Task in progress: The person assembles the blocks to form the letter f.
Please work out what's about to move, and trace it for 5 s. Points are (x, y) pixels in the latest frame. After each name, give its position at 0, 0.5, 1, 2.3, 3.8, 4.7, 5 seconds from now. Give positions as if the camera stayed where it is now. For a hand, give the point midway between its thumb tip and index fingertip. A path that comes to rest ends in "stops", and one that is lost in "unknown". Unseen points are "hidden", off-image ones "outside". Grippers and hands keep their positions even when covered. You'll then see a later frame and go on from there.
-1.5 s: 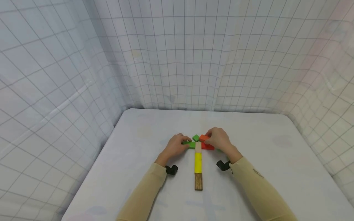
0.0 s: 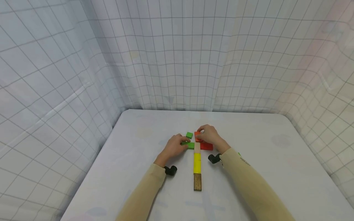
right hand: (191, 134) (191, 135) (191, 135) (193, 134) (221, 140) (227, 154) (229, 156)

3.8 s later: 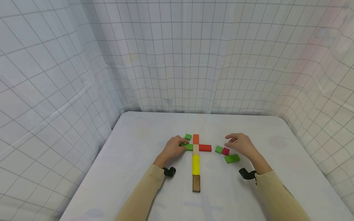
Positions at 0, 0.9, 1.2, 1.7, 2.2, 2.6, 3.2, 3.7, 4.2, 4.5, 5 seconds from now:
long green block: (232, 158) (232, 158) (232, 158) (233, 159) (233, 159) (232, 156) (227, 144) (222, 138) (217, 133) (214, 131) (208, 127)
right hand: (220, 141) (226, 155) (227, 157) (227, 158) (229, 158) (228, 154) (223, 141) (218, 136) (213, 131) (210, 128) (204, 126)

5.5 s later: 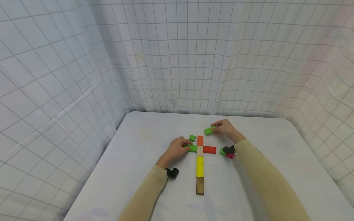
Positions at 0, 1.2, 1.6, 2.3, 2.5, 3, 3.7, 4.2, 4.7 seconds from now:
right hand: (205, 128) (200, 128) (200, 128) (200, 129) (199, 128) (197, 127) (188, 134) (185, 137) (185, 139)

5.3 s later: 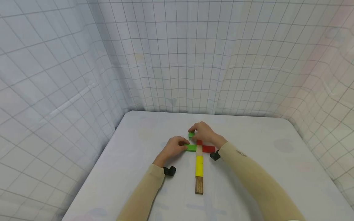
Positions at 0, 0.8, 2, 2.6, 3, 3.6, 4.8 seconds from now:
small green square block: (191, 134) (197, 128) (210, 125) (212, 128) stops
right hand: (184, 135) (191, 128) (203, 124) (206, 127) stops

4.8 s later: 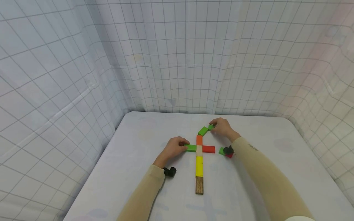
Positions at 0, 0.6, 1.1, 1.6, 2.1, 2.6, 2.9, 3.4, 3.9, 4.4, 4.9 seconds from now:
small green square block: (222, 151) (222, 151) (222, 151) (222, 151) (222, 151) (222, 151) (222, 151) (222, 150) (223, 147) (224, 143) (223, 142)
right hand: (205, 127) (209, 126) (212, 133) (214, 143) (213, 149) (214, 152) (213, 152) (214, 151) (214, 148) (216, 144) (216, 142)

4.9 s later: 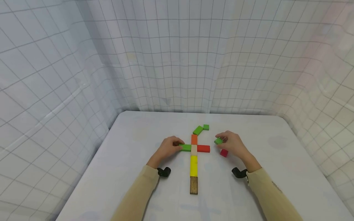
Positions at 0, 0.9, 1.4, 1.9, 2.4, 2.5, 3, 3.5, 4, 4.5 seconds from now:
small green square block: (218, 141) (217, 130) (214, 129) stops
right hand: (211, 141) (209, 130) (207, 129) (206, 130) (205, 129) (205, 129) (206, 129) (208, 129) (212, 130) (215, 138)

